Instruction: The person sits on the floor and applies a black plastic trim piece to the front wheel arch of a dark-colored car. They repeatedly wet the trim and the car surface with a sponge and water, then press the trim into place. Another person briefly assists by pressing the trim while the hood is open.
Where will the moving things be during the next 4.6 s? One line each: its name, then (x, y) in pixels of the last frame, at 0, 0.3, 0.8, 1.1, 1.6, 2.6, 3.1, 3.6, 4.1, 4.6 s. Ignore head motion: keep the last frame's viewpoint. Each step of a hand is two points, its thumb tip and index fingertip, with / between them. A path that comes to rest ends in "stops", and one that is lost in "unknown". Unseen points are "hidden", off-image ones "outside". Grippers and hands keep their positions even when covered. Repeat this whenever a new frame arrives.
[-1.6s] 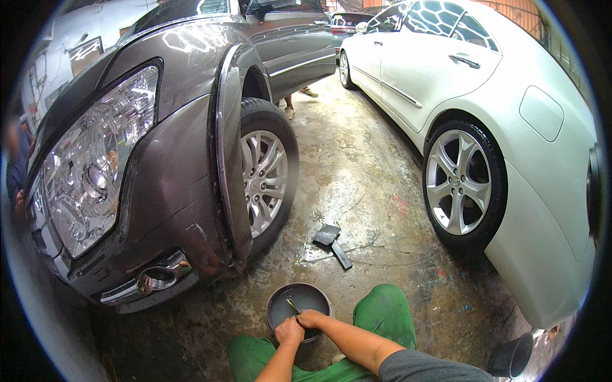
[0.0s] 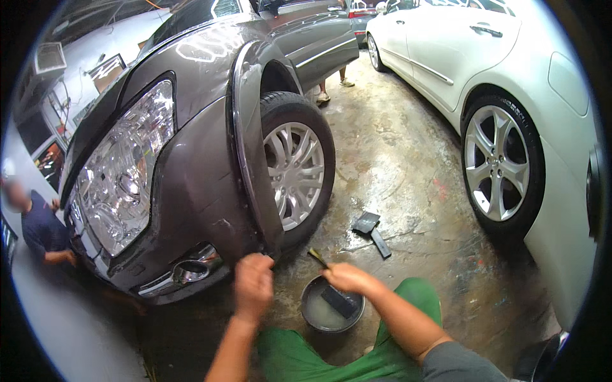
black sandpaper sheet: (318, 259) (335, 241) (333, 235) (338, 231) (337, 229) (344, 225) (337, 228) (341, 227) (346, 227) (340, 230)
left hand: (266, 275)/(271, 266) (157, 141)/(154, 128) (177, 142)/(174, 110) (196, 154)/(196, 119) (222, 144)/(221, 110) (261, 266)/(244, 234) (337, 321)/(330, 321) (334, 315)/(333, 314) (337, 310)/(337, 310) (338, 308)/(335, 309)
right hand: (319, 273)/(326, 274) (334, 236)/(325, 244) (336, 227)/(327, 230) (339, 225)/(330, 228) (336, 224)/(327, 228) (341, 222)/(335, 225) (335, 225)/(328, 231) (339, 223)/(334, 228) (344, 226)/(340, 230) (334, 232)/(330, 238)

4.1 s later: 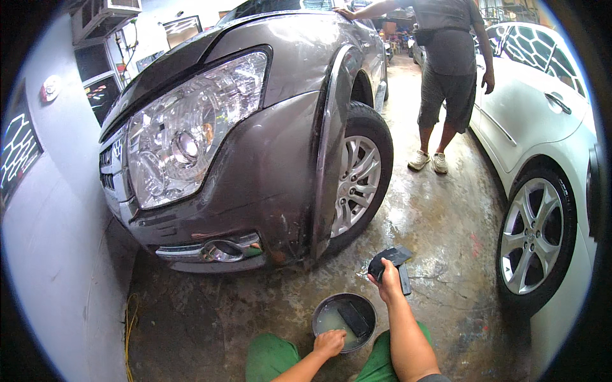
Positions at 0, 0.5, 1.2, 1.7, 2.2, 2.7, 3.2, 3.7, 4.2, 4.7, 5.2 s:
black sandpaper sheet: (384, 262) (378, 262) (351, 275) (357, 266) (365, 244) (351, 261) (371, 278) (343, 313) (346, 317) (351, 304) (358, 282)
dark curved wheel arch trim: (331, 141) (331, 141) (331, 141) (331, 141) (331, 141) (331, 141) (331, 141) (331, 124) (339, 128) stops
left hand: (344, 337)/(344, 336) (347, 335)/(343, 335) (322, 193)/(312, 160) (323, 208)/(310, 173) (356, 256)/(349, 240) (345, 256)/(340, 256) (370, 269)/(366, 267) (311, 184)/(304, 167) (325, 180)/(325, 175) (325, 175)/(328, 180) (327, 174)/(334, 179)
right hand: (383, 260)/(378, 262) (372, 263)/(366, 268) (357, 272)/(366, 259) (360, 268)/(357, 261) (366, 259)/(363, 263) (357, 267)/(358, 260) (377, 261)/(375, 257) (344, 323)/(347, 324) (349, 323)/(349, 323) (344, 328)/(345, 328) (350, 258)/(351, 260)

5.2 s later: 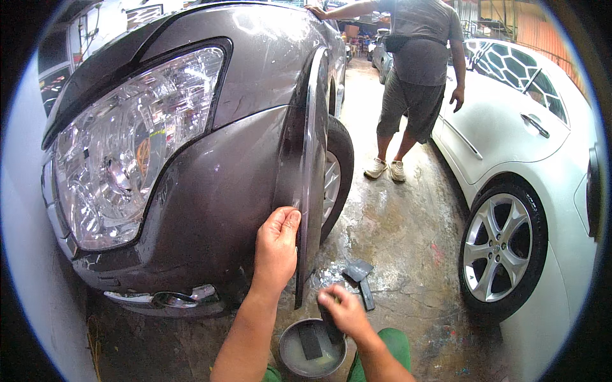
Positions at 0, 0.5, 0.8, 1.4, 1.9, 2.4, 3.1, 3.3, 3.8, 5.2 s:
black sandpaper sheet: (330, 320) (320, 258) (318, 257) (317, 254) (316, 260) (317, 264) (320, 259) (320, 266) (318, 262) (341, 295)
right hand: (320, 296)/(320, 296) (314, 220)/(317, 221) (315, 214)/(321, 218) (313, 210)/(321, 212) (313, 215)/(319, 218) (312, 221)/(319, 224) (315, 208)/(321, 212) (315, 220)/(321, 223) (314, 216)/(321, 219) (347, 266)/(347, 268)

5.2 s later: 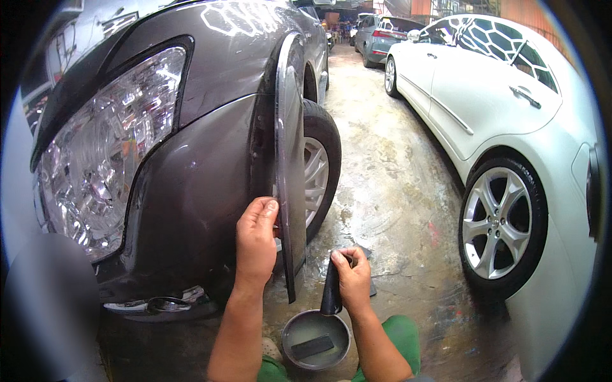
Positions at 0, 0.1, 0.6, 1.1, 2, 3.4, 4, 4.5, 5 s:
black sandpaper sheet: (332, 285) (330, 300) (311, 336) hidden hidden hidden hidden hidden hidden
dark curved wheel arch trim: (291, 143) (285, 144) (278, 148) (277, 147) (274, 155) (279, 142) (271, 142) stops
left hand: (271, 201)/(284, 206) (264, 199)/(278, 206) (270, 203)/(274, 205) (269, 207)/(267, 204) (258, 199)/(262, 202) (275, 213)/(258, 180) (266, 140)/(257, 96) (248, 99)/(261, 77) (243, 168)/(261, 134)
right hand: (334, 254)/(336, 256) (330, 273)/(332, 275) (315, 336)/(314, 334) (316, 340)/(315, 338) (311, 340)/(309, 338) (317, 318)/(314, 316) (312, 292)/(314, 291) (308, 322)/(308, 323) (300, 337)/(298, 336)

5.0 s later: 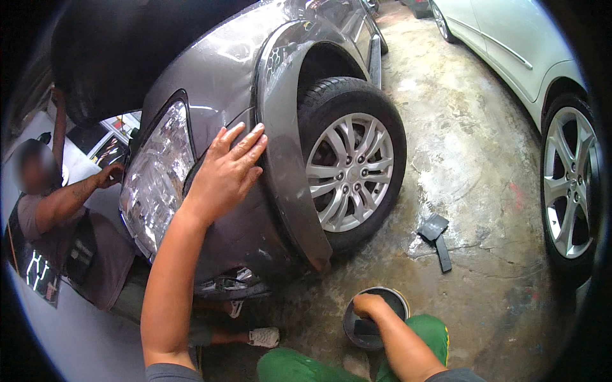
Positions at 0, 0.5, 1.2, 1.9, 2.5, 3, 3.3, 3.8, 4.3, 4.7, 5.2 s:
black sandpaper sheet: hidden hidden (333, 152) (311, 101) (312, 110) (317, 75) (318, 91) (319, 86) (309, 125) (304, 120) (305, 108)
dark curved wheel arch trim: (281, 143) (281, 143) (271, 124) (286, 122) (281, 119) (275, 100) (277, 105) (282, 107) (275, 126) (281, 123) (284, 124)
left hand: (257, 170)/(264, 138) (263, 171)/(268, 146) (275, 142)/(256, 111) (287, 168)/(265, 128) (287, 169)/(268, 131) (294, 155)/(272, 125) (285, 154)/(267, 125) (288, 163)/(269, 128) (281, 168)/(263, 130) (288, 169)/(265, 129) (287, 171)/(264, 130)
right hand: (363, 313)/(362, 312) (380, 322)/(380, 320) (303, 118)/(314, 119) (278, 71)/(289, 74) (281, 78)/(291, 83) (284, 58)/(292, 64) (275, 72)/(287, 71) (280, 65)/(294, 67) (281, 85)/(294, 87) (277, 80)/(287, 80) (274, 77)/(285, 75)

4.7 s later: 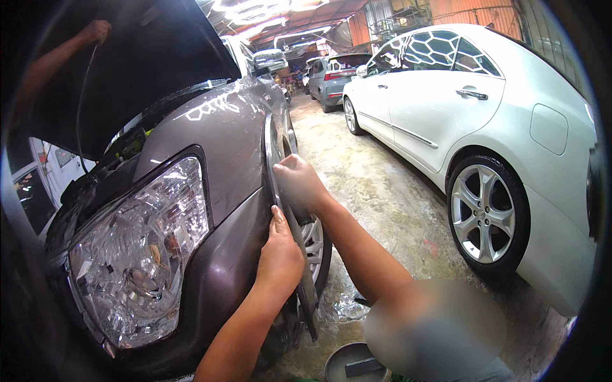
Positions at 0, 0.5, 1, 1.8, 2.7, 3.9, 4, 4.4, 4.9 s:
black sandpaper sheet: (295, 202) (298, 192) (301, 188) (299, 204) (293, 191) (303, 204) (310, 215) (364, 304) (358, 353)
dark curved wheel arch trim: (281, 202) (287, 203) (295, 201) (284, 200) (285, 201) (286, 205) (284, 209) (291, 195) (281, 195)
left hand: (296, 243)/(272, 206) (296, 244)/(273, 207) (296, 244)/(275, 207) (293, 246)/(269, 209) (293, 244)/(271, 207) (295, 244)/(272, 206) (296, 243)/(273, 206) (304, 239)/(282, 204) (307, 237)/(280, 205)
right hand: (278, 163)/(281, 165) (277, 160)/(280, 159) (276, 158)/(278, 158) (273, 166)/(276, 167) (275, 162)/(277, 163) (274, 167)/(279, 170) (281, 182)/(284, 184) (362, 283)/(364, 284) (350, 336)/(356, 336)

